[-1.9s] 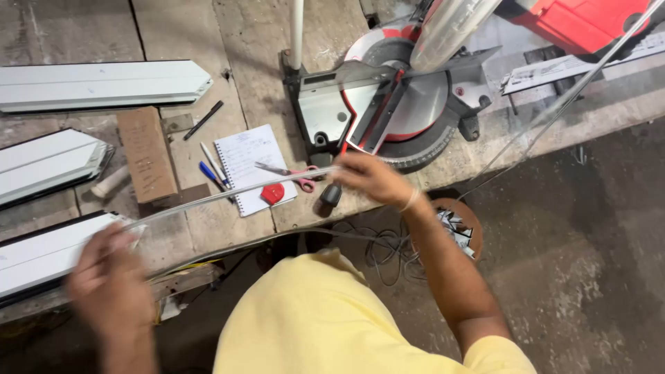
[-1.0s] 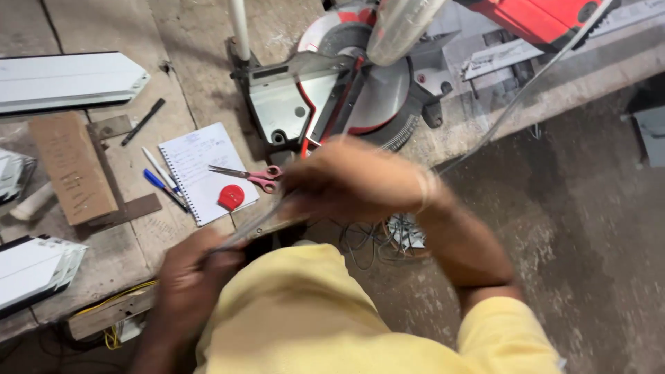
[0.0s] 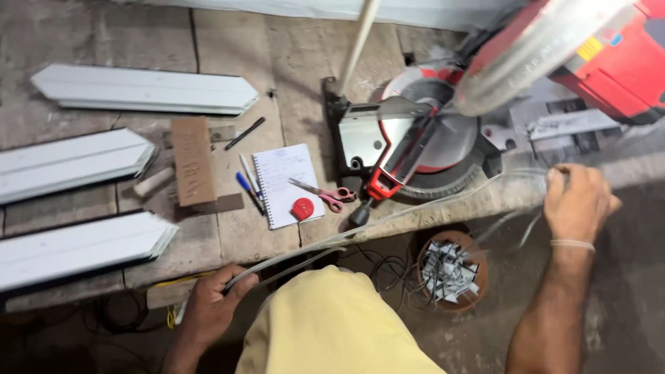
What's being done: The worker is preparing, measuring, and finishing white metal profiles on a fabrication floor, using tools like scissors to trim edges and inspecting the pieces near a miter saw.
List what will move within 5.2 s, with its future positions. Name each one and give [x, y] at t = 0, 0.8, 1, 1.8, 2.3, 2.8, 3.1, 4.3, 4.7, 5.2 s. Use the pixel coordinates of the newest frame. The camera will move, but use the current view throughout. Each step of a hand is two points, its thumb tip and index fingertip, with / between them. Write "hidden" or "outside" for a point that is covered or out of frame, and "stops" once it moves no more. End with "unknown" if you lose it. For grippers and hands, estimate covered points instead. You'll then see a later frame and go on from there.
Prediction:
long gray sealing strip: [390, 217] [320, 238] [316, 217] [317, 220] [292, 224] [312, 183] [309, 184] [317, 204] stops
white mitered profile with printed film: [81, 257] [81, 257] [81, 257] [81, 257] [81, 257] [63, 263] [61, 262] [117, 193] [114, 191] [113, 187]
left hand: [256, 278]/[255, 278] [293, 256]/[286, 247] [250, 269]/[247, 266] [289, 239]/[284, 235] [290, 226]/[284, 239] [75, 253]/[71, 290] [74, 249]/[84, 275] [157, 152]/[133, 137] stops
right hand: [549, 160]/[551, 166] [346, 236]/[353, 226] [398, 173]/[396, 174] [345, 205]/[333, 181] [291, 242]/[283, 222] [320, 189]/[320, 190] [317, 187]/[317, 191] [322, 208]/[320, 204] stops

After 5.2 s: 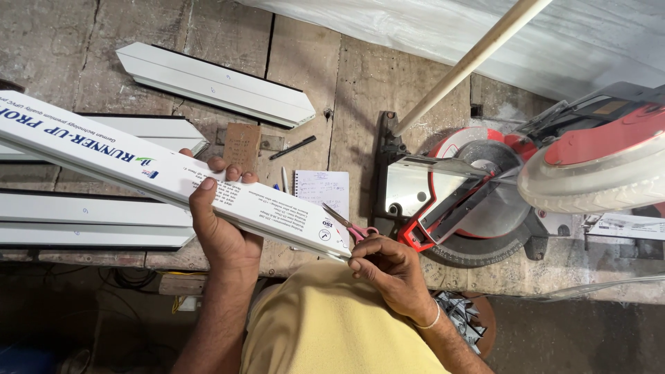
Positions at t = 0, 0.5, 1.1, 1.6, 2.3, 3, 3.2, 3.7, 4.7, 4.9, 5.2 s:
long gray sealing strip: [349, 259] [354, 270] [354, 283] [373, 295] [415, 311] [382, 266] [371, 245] [367, 209] [364, 199] [371, 219] [365, 212]
white mitered profile with printed film: [158, 171] [165, 167] [225, 159] [291, 179] [342, 187] [387, 93] [358, 72] [318, 81] [324, 122] [327, 114] [322, 117]
left hand: [213, 183]/[190, 151] [225, 184]/[200, 148] [258, 181]/[242, 142] [308, 199]/[289, 156] [378, 227]/[350, 179] [380, 246]/[371, 239] [368, 224]/[360, 224] [349, 166]/[343, 171] [340, 156]/[331, 156] [371, 216]/[360, 205] [364, 195]/[357, 203]
right hand: [355, 265]/[354, 260] [345, 293]/[349, 255] [361, 292]/[360, 283] [383, 311]/[388, 300] [447, 276]/[424, 251] [400, 169]/[376, 175] [389, 167]/[371, 176] [386, 157]/[373, 168] [383, 171]/[368, 180] [381, 165]/[366, 168] [380, 168]/[368, 178]

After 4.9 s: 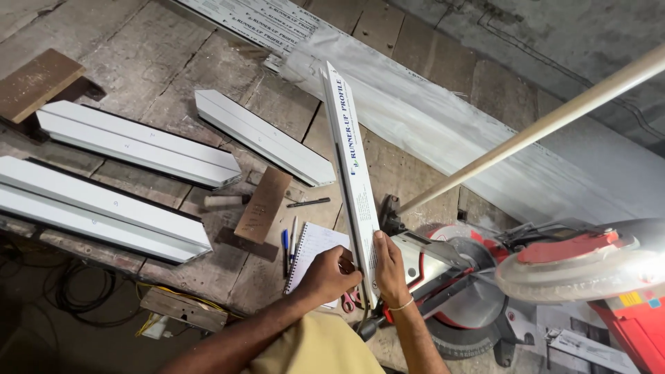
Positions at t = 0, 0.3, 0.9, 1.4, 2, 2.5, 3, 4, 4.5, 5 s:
long gray sealing strip: [361, 280] [358, 271] [351, 270] [395, 331] [397, 301] [397, 299] [405, 297] [395, 299] [404, 298] [406, 292]
white mitered profile with printed film: [354, 179] [354, 178] [335, 192] [299, 224] [286, 227] [289, 227] [297, 224] [290, 231] [295, 229] [289, 229]
pink-handled scissors: [349, 298] [349, 298] [349, 298] [349, 298] [348, 286] [350, 281] [362, 302] [397, 324] [397, 307] [392, 305]
left hand: [362, 277]/[354, 266] [362, 255]/[353, 262] [336, 220]/[333, 231] [317, 247]/[321, 248] [322, 253]/[325, 250] [324, 251]/[325, 247] [343, 277]/[334, 261] [350, 267]/[354, 266] stops
right hand: [380, 236]/[364, 237] [379, 237]/[365, 245] [371, 247]/[357, 252] [376, 237]/[380, 231] [351, 305]/[354, 293] [354, 297]/[359, 286] [368, 310]/[372, 306] [395, 346]/[384, 336] [396, 330]/[386, 321] [392, 327]/[382, 319]

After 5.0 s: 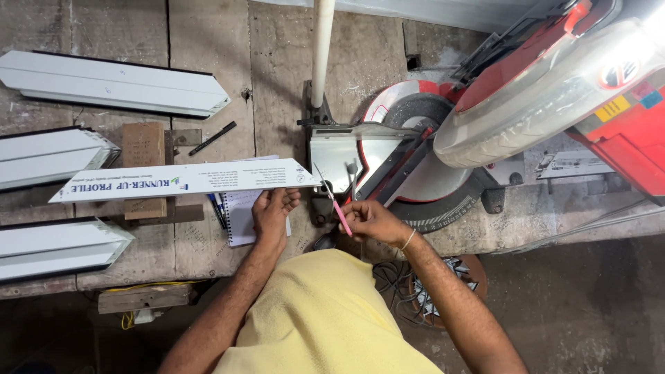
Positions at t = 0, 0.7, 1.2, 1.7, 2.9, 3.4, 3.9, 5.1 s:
long gray sealing strip: [353, 182] hidden hidden hidden [418, 232] [341, 241] [313, 240] [343, 232]
white mitered profile with printed film: [187, 180] [182, 179] [208, 166] [192, 172] [120, 151] [204, 181] stops
pink-handled scissors: [336, 205] [378, 209] [368, 182] [361, 181] [368, 180] stops
left hand: [283, 185]/[290, 185] [271, 186]/[278, 185] [271, 178]/[280, 179] [260, 180]/[274, 181] [119, 145]/[109, 116] [235, 193]/[243, 193] [304, 239]/[303, 230] [320, 221]/[325, 218]
right hand: [346, 224]/[338, 218] [371, 231]/[372, 214] [375, 197]/[378, 184] [371, 199]/[374, 185] [389, 250]/[387, 232] [342, 253]/[339, 235] [325, 259]/[319, 244] [356, 239]/[354, 233]

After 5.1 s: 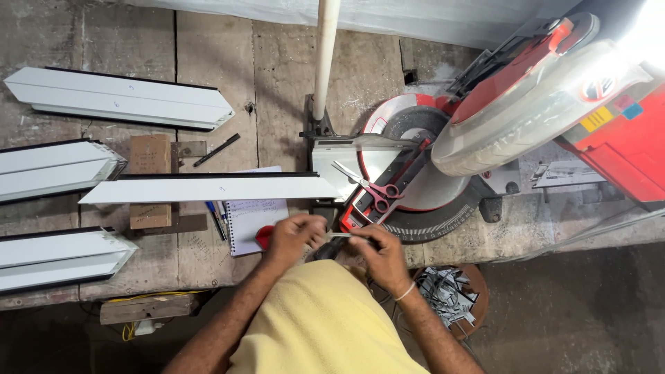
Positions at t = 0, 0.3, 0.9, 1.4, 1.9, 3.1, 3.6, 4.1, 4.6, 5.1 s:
long gray sealing strip: [341, 235] [373, 214] [347, 204] [344, 205] [345, 205] [342, 212] [335, 220] [331, 239] [267, 247] [241, 224]
white mitered profile with printed film: [211, 189] [211, 189] [209, 184] [208, 185] [208, 186] [206, 188] [206, 191] [201, 191] [174, 92] [167, 73]
left hand: [318, 224]/[323, 222] [285, 194]/[285, 196] [275, 186]/[273, 184] [274, 189]/[273, 187] [274, 190]/[274, 187] [269, 193]/[270, 190] [261, 198]/[262, 195] [256, 204]/[258, 201] [248, 227]/[234, 205] [219, 193]/[216, 196]
right hand: [353, 241]/[351, 235] [371, 214]/[374, 209] [348, 206]/[346, 200] [348, 206]/[345, 201] [348, 206]/[345, 204] [346, 222]/[344, 209] [342, 230]/[340, 217] [310, 205]/[303, 191] [246, 164]/[235, 178] [241, 157]/[234, 172]

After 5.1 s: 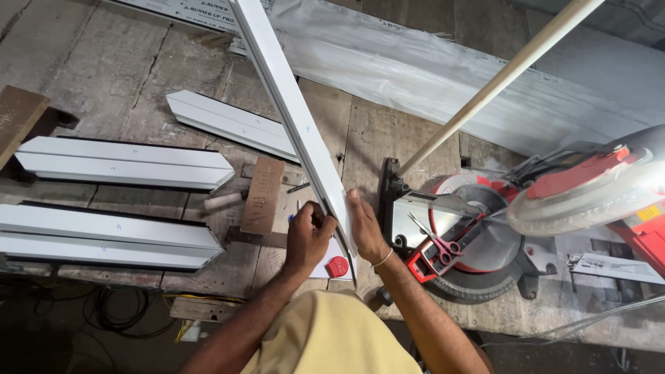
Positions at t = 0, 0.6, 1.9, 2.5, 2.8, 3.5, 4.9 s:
long gray sealing strip: [343, 247] [344, 224] [362, 258] [394, 237] [388, 236] [391, 259] [415, 266]
white mitered profile with printed film: [296, 119] [301, 111] [263, 147] [256, 196] [267, 215] [245, 191] [286, 229]
left hand: [333, 217]/[326, 219] [325, 178]/[322, 187] [279, 156]/[308, 150] [306, 199]/[313, 191] [348, 241]/[340, 216] [325, 235]/[322, 223] [344, 249]/[338, 229]
right hand: [354, 193]/[334, 204] [359, 188]/[343, 196] [365, 208]/[354, 210] [407, 243]/[412, 234] [393, 241]/[396, 235] [389, 266]/[396, 263] [345, 255]/[350, 248]

